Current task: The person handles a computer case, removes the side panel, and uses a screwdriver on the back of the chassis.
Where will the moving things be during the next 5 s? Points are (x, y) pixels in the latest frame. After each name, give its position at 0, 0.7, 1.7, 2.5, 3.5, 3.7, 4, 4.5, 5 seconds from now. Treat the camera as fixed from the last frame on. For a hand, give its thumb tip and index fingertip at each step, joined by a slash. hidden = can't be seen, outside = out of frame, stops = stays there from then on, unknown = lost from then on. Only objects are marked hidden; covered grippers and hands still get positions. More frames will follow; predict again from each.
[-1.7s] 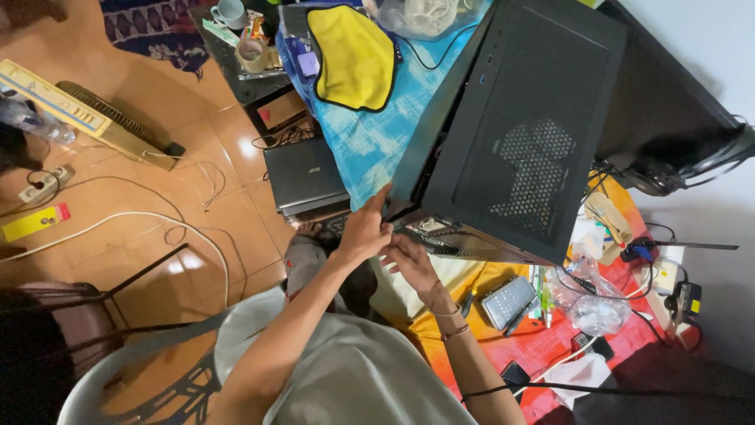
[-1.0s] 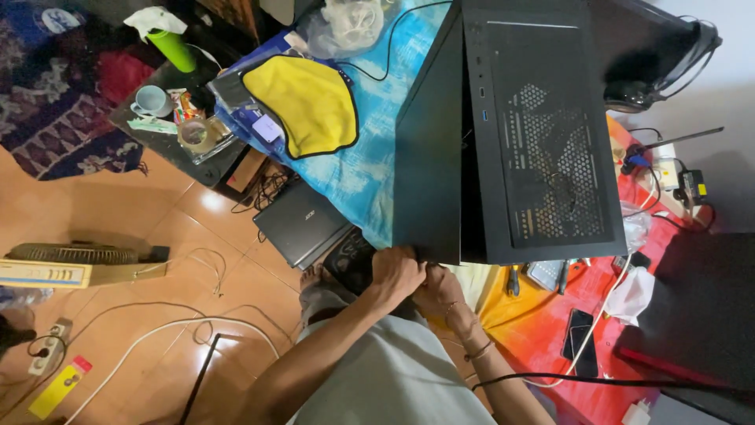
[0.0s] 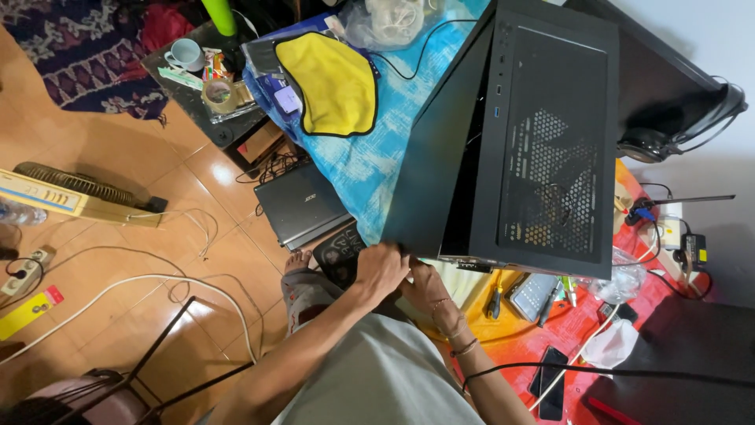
black computer case side panel: (435, 153) (386, 157) (278, 111) (326, 97) (336, 88) (326, 88) stops
left hand: (404, 258)/(393, 265) (373, 250)/(368, 247) (254, 153)/(262, 145) (283, 130)/(280, 142) (313, 149)/(310, 155) (311, 146)/(315, 163) (325, 140)/(324, 162) (456, 165)/(453, 170) (505, 203)/(520, 194)
right hand: (395, 276)/(403, 275) (373, 271)/(379, 260) (333, 196)/(356, 188) (377, 178)/(390, 157) (376, 156)/(376, 157) (363, 155)/(367, 154) (341, 150)/(345, 139) (508, 205)/(523, 196) (542, 210)/(546, 209)

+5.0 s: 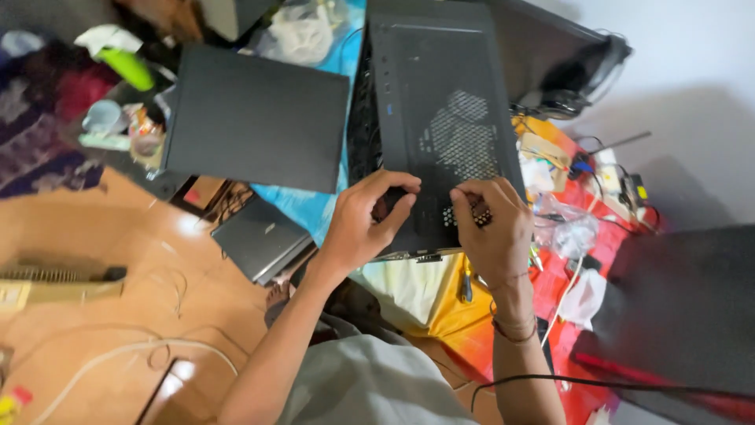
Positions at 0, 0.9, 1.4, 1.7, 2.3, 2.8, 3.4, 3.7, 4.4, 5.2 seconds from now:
left hand: (413, 194)/(422, 183) (295, 269)/(303, 277) (267, 261)/(255, 260) (281, 232)/(286, 229) (293, 198)/(296, 182) (334, 188)/(351, 154) (352, 173)/(355, 145) (350, 164)/(354, 144) (354, 182)/(355, 167) (349, 191)/(347, 167)
right hand: (454, 192)/(456, 190) (332, 266)/(318, 271) (279, 251)/(276, 251) (308, 242)/(304, 248) (312, 229)/(308, 233) (330, 243)/(326, 246) (337, 243)/(334, 247) (339, 245)/(336, 248) (334, 244)/(330, 246) (332, 241)/(329, 243)

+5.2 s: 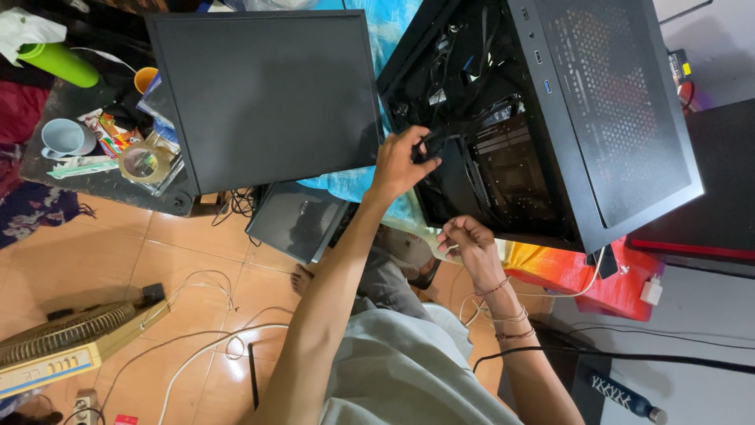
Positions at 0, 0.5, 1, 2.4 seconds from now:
left hand: (437, 164)/(428, 138) (439, 148)/(434, 103) (433, 155)/(427, 105) (466, 150)/(452, 132)

